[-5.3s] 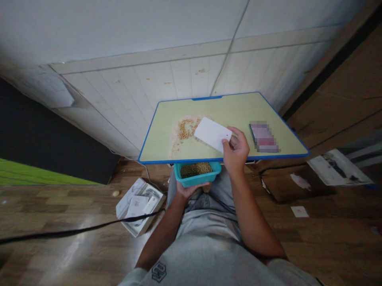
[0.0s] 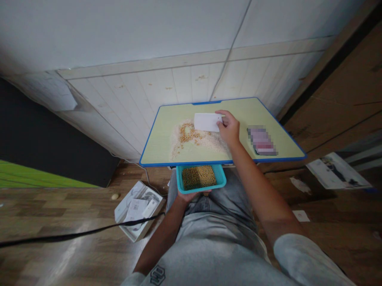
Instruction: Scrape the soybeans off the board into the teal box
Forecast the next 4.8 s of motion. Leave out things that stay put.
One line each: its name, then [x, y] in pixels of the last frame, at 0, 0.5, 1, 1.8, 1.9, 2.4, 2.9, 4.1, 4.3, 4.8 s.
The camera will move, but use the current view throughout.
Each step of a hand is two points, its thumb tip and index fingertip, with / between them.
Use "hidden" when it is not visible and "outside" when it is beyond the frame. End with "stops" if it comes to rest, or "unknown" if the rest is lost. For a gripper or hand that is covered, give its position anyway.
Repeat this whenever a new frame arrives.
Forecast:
white plastic scraper card: [209, 122] [206, 124] [206, 121] [200, 128] [200, 129] [204, 122] [216, 118] [207, 121] [210, 120] [205, 122]
right hand: [216, 125]/[212, 114] [213, 124]/[210, 115] [211, 123]/[209, 113] [206, 126]/[203, 116] [206, 127]/[202, 117] [209, 121]/[208, 113] [222, 120]/[222, 109] [213, 123]/[212, 113] [214, 123]/[213, 113] [211, 124]/[209, 114]

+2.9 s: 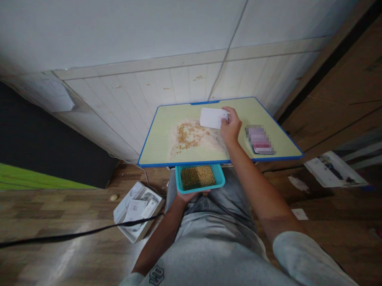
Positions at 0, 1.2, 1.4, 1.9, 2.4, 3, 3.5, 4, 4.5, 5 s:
white plastic scraper card: [214, 118] [205, 121] [208, 120] [203, 123] [203, 123] [202, 124] [201, 126] [200, 128] [204, 133] [202, 136]
right hand: [220, 120]/[219, 109] [211, 123]/[209, 113] [212, 123]/[210, 113] [209, 124]/[207, 114] [208, 124]/[206, 115] [208, 125]/[206, 116] [206, 126]/[204, 117] [207, 127]/[204, 117] [211, 136]/[209, 127] [211, 137]/[207, 128]

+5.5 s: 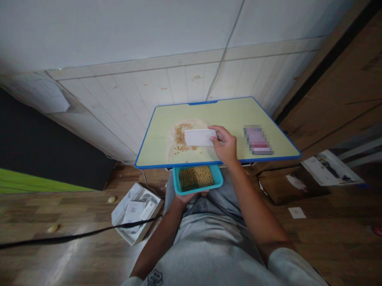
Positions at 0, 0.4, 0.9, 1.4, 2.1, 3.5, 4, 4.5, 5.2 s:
white plastic scraper card: [201, 137] [202, 138] [205, 139] [208, 143] [211, 147] [208, 153] [207, 153] [201, 156] [210, 146]
right hand: [210, 139]/[205, 129] [211, 140]/[207, 130] [215, 141]/[211, 132] [218, 144]/[215, 135] [219, 148]/[218, 139] [216, 151]/[216, 144] [215, 152]/[215, 144] [209, 154]/[207, 148] [218, 149]/[217, 140]

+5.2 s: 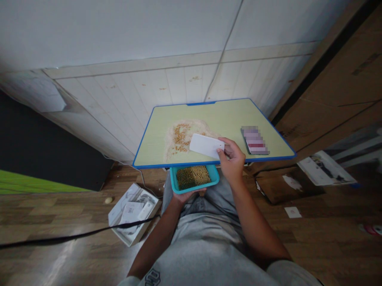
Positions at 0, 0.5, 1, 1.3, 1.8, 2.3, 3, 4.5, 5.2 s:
white plastic scraper card: [207, 146] [200, 148] [206, 141] [203, 136] [196, 139] [195, 142] [198, 145] [196, 154] [196, 154]
right hand: [215, 149]/[215, 141] [207, 152]/[206, 141] [213, 145]/[212, 134] [210, 141]/[208, 130] [205, 143]/[201, 133] [204, 145]/[201, 135] [207, 147]/[205, 138] [204, 152]/[202, 145] [204, 153]/[202, 146]

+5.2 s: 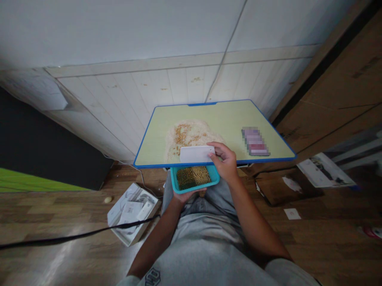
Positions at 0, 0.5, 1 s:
white plastic scraper card: [198, 154] [190, 149] [196, 144]
right hand: [205, 153]/[204, 146] [197, 151]/[196, 142] [200, 148]/[202, 137]

